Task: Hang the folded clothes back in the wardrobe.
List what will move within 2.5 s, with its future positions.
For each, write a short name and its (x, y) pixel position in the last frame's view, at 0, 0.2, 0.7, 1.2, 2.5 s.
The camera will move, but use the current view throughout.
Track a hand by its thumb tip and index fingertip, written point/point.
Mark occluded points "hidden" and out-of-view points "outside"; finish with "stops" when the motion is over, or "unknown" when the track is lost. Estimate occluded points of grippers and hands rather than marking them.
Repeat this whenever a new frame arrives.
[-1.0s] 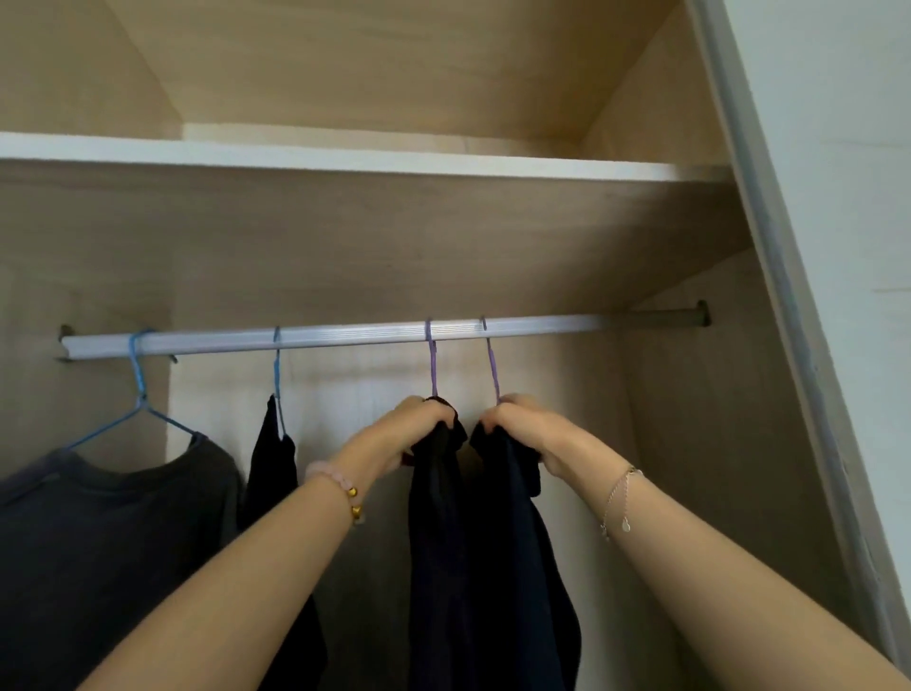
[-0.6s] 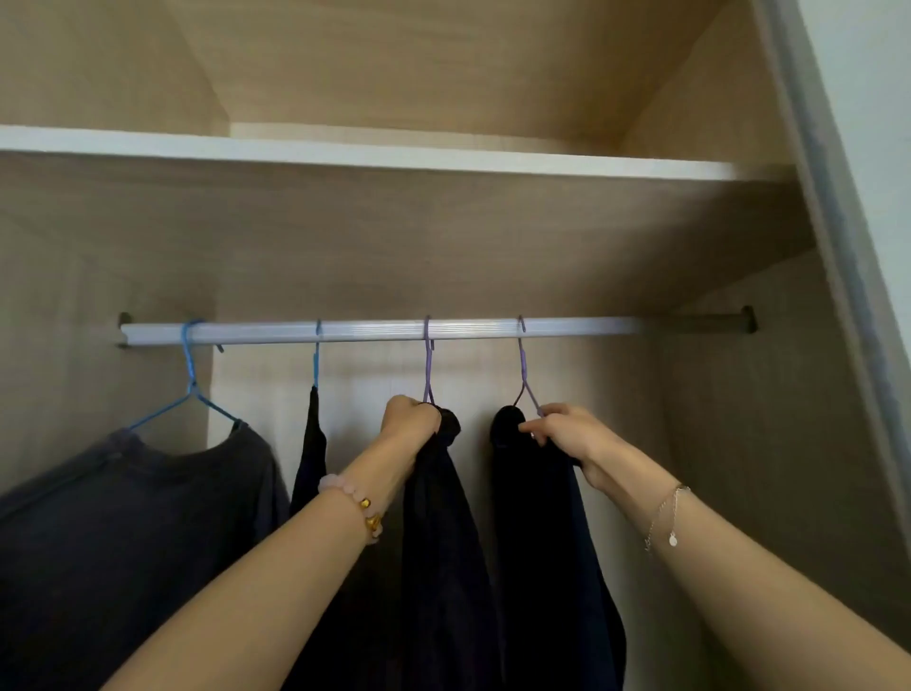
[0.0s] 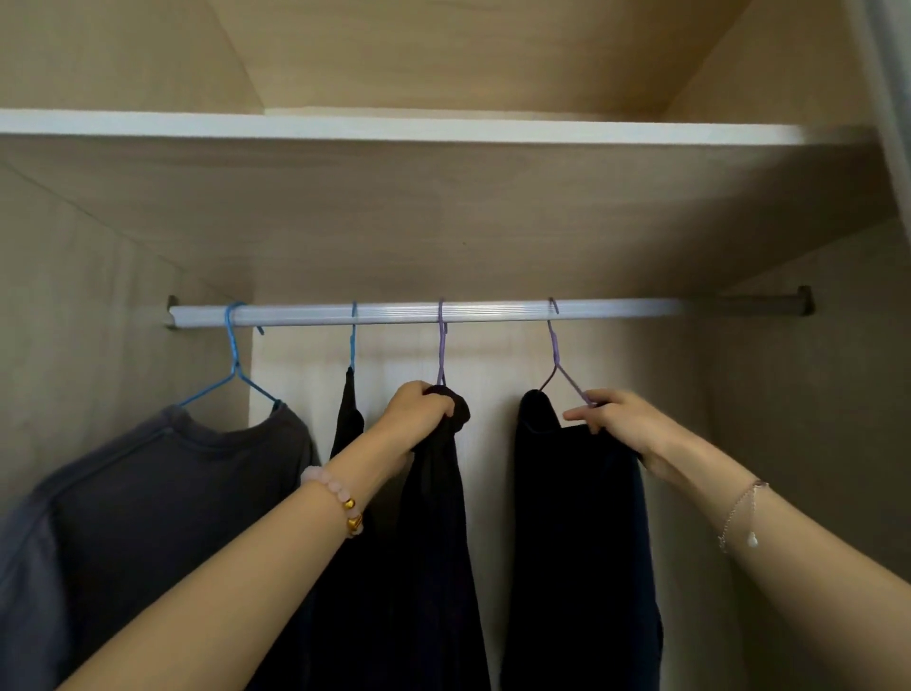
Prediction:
navy garment on purple hanger: (584, 541) (590, 546) (613, 549) (660, 549) (601, 531)
black garment on purple hanger: (438, 541) (445, 542) (478, 544) (490, 544) (479, 542)
black garment on blue hanger: (356, 563) (356, 563) (356, 563) (356, 563) (327, 546)
left hand: (449, 409)/(452, 399) (454, 410)/(455, 396) (473, 419)/(475, 398) (486, 420)/(488, 397) (330, 426)/(352, 405)
right hand: (575, 417)/(578, 402) (603, 434)/(587, 405) (628, 430)/(618, 395) (655, 429)/(641, 406) (468, 411)/(470, 368)

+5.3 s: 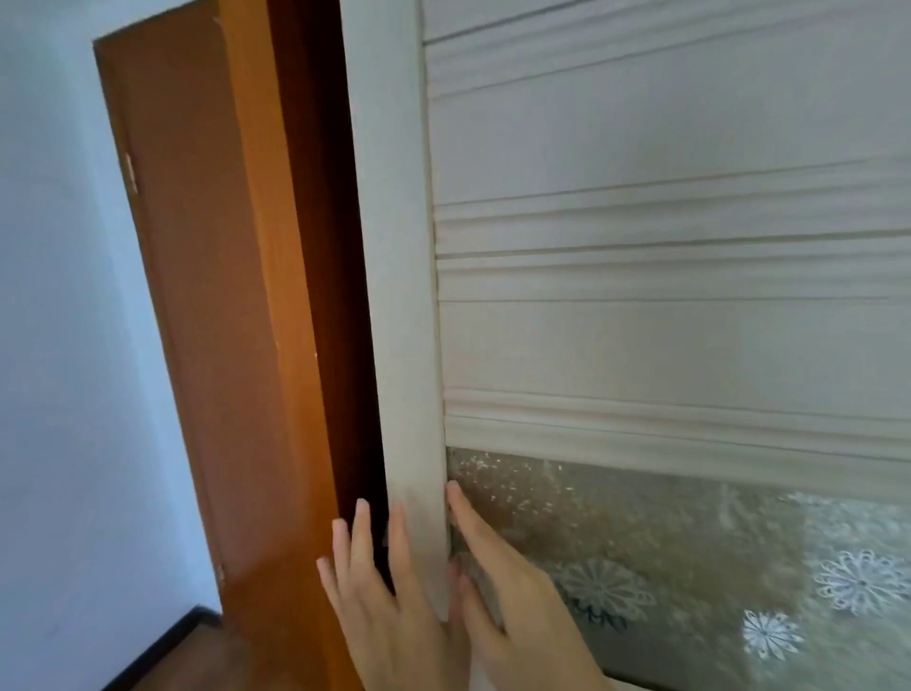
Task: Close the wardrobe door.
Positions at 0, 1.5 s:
white sliding wardrobe door: (641, 349) (636, 330)
left hand: (440, 537)/(382, 504) (410, 486)/(320, 458)
right hand: (447, 575)/(443, 477) (631, 465)/(593, 397)

